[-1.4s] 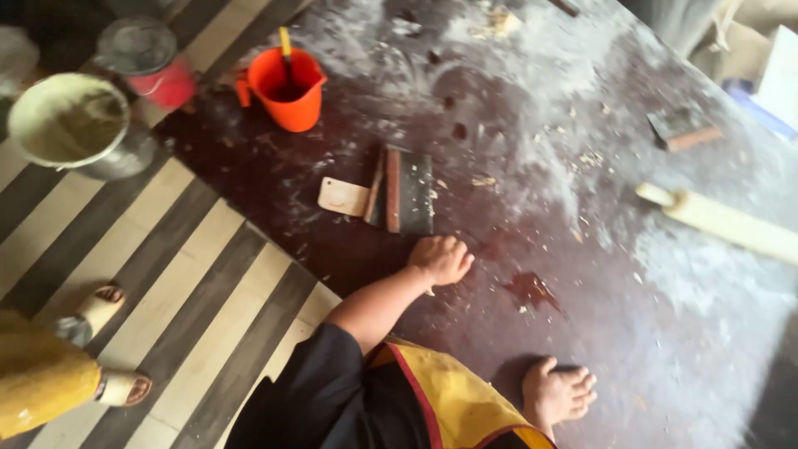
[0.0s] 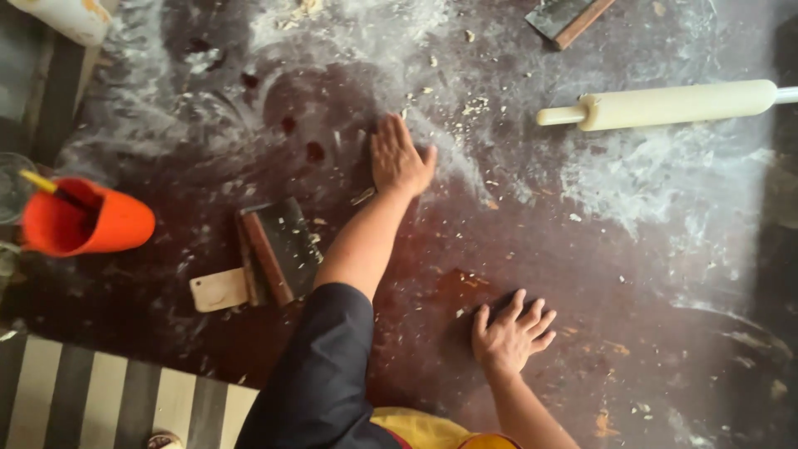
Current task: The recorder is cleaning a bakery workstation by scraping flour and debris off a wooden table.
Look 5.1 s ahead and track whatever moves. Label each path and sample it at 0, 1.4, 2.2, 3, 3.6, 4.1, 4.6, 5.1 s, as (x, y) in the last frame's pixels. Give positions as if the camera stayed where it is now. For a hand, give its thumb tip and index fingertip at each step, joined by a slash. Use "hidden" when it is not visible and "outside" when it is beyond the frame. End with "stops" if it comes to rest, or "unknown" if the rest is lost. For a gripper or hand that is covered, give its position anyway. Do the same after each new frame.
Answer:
left hand: (436, 149)/(399, 113) (361, 336)/(366, 324) (371, 342)/(362, 320) (364, 334)/(360, 318) (362, 335)/(363, 326) (364, 343)/(360, 339) (377, 268)/(379, 267) (376, 195)/(360, 186)
right hand: (483, 308)/(525, 291) (496, 310)/(533, 294) (506, 352)/(522, 335) (506, 349)/(521, 333) (507, 349)/(522, 333) (504, 350)/(519, 333) (479, 334)/(522, 327) (480, 333)/(521, 323)

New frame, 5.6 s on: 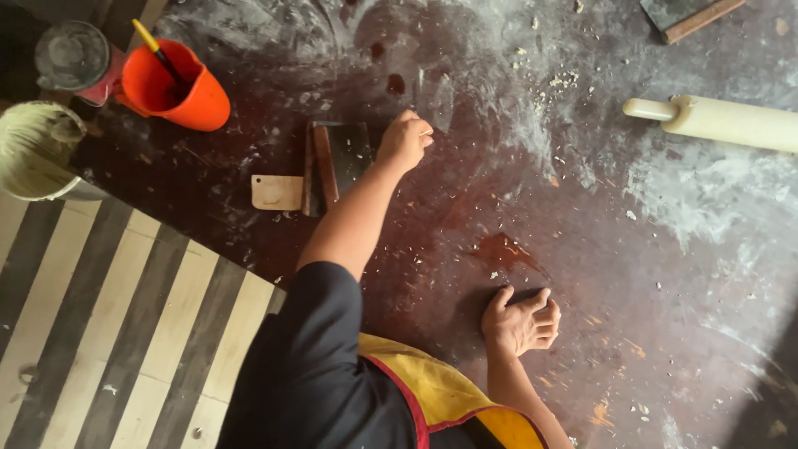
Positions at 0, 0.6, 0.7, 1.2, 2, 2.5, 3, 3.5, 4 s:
small dough lump: hidden (430, 214) (413, 236) (409, 243) (413, 224) (404, 232) (404, 229) (405, 245) (406, 262)
left hand: (433, 139)/(432, 130) (426, 228)/(427, 222) (412, 256)/(420, 244) (412, 238)/(410, 225) (410, 227)/(413, 225) (402, 224)/(401, 215) (407, 237)/(405, 228) (406, 225)/(403, 223) (409, 264)/(395, 267)

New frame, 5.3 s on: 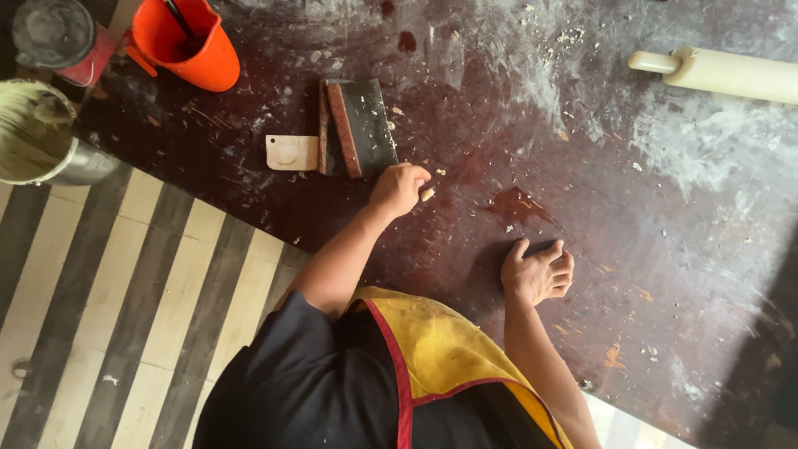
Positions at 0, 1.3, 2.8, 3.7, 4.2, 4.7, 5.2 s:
small dough lump: (426, 195) hidden (432, 213) hidden hidden hidden hidden
left hand: (423, 181)/(427, 177) (490, 218)/(466, 169) (455, 267)/(453, 240) (573, 203)/(584, 164) (494, 271)/(506, 232) (452, 286)/(452, 274) (440, 285)/(446, 282)
right hand: (522, 242)/(561, 242) (521, 242)/(561, 244) (523, 244)/(564, 246) (525, 252)/(566, 256) (525, 255)/(541, 247) (457, 284)/(455, 251) (477, 278)/(475, 263)

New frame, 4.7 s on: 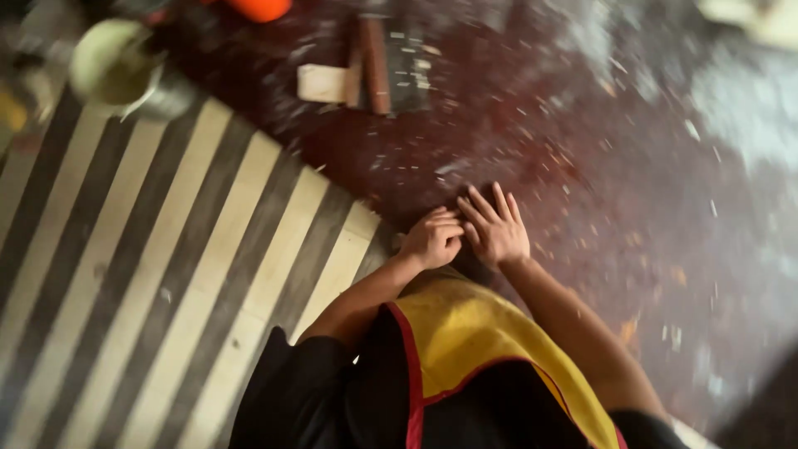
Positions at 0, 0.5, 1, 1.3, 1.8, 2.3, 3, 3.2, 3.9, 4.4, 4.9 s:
small dough lump: hidden hidden hidden hidden hidden hidden (519, 231) (515, 231) (499, 217) (508, 214) (494, 187)
left hand: (461, 235)/(463, 223) (447, 230)/(455, 229) (449, 245)/(456, 242) (447, 244)/(454, 243) (455, 243)/(460, 239) (519, 244)/(522, 231) (519, 235)/(525, 230) (515, 235)/(525, 230) (503, 221)/(518, 211) (513, 222)/(520, 212) (513, 198)/(526, 190)
right hand: (464, 231)/(465, 196) (486, 227)/(487, 211) (486, 249)/(478, 235) (494, 240)/(494, 232) (500, 225)/(499, 219) (522, 232)/(525, 219) (524, 236)/(522, 231) (521, 233)/(519, 229) (513, 216)/(516, 218) (512, 229)/(517, 220) (595, 316)/(596, 312)

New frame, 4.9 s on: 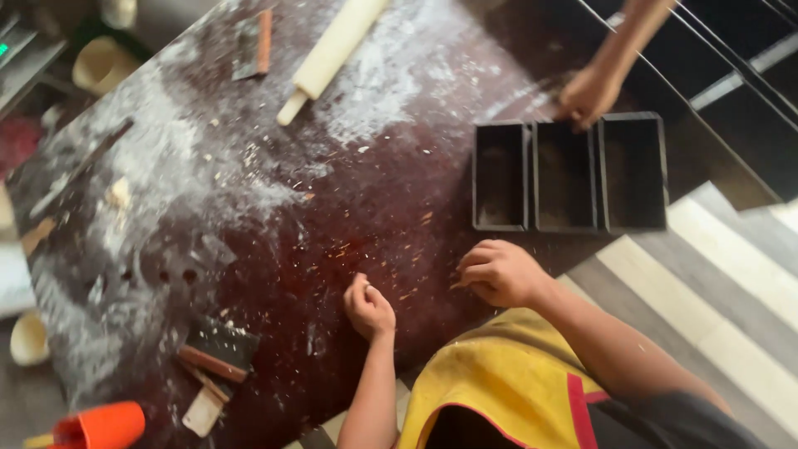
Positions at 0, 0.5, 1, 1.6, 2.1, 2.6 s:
cream rolling pin: (339, 44) (339, 44) (343, 24) (378, 34) (373, 186) (483, 379)
small dough lump: (368, 288) (344, 275) (352, 281) (342, 282) hidden hidden
left hand: (376, 285)/(374, 272) (375, 271)/(340, 269) (388, 276)/(353, 269) (380, 275)/(343, 270) (353, 247)/(333, 249) (341, 355)/(359, 318)
right hand: (469, 289)/(465, 289) (413, 178)/(407, 161) (296, 99)/(300, 79) (392, 115)/(422, 98) (467, 274)/(440, 285) (654, 425)/(657, 443)

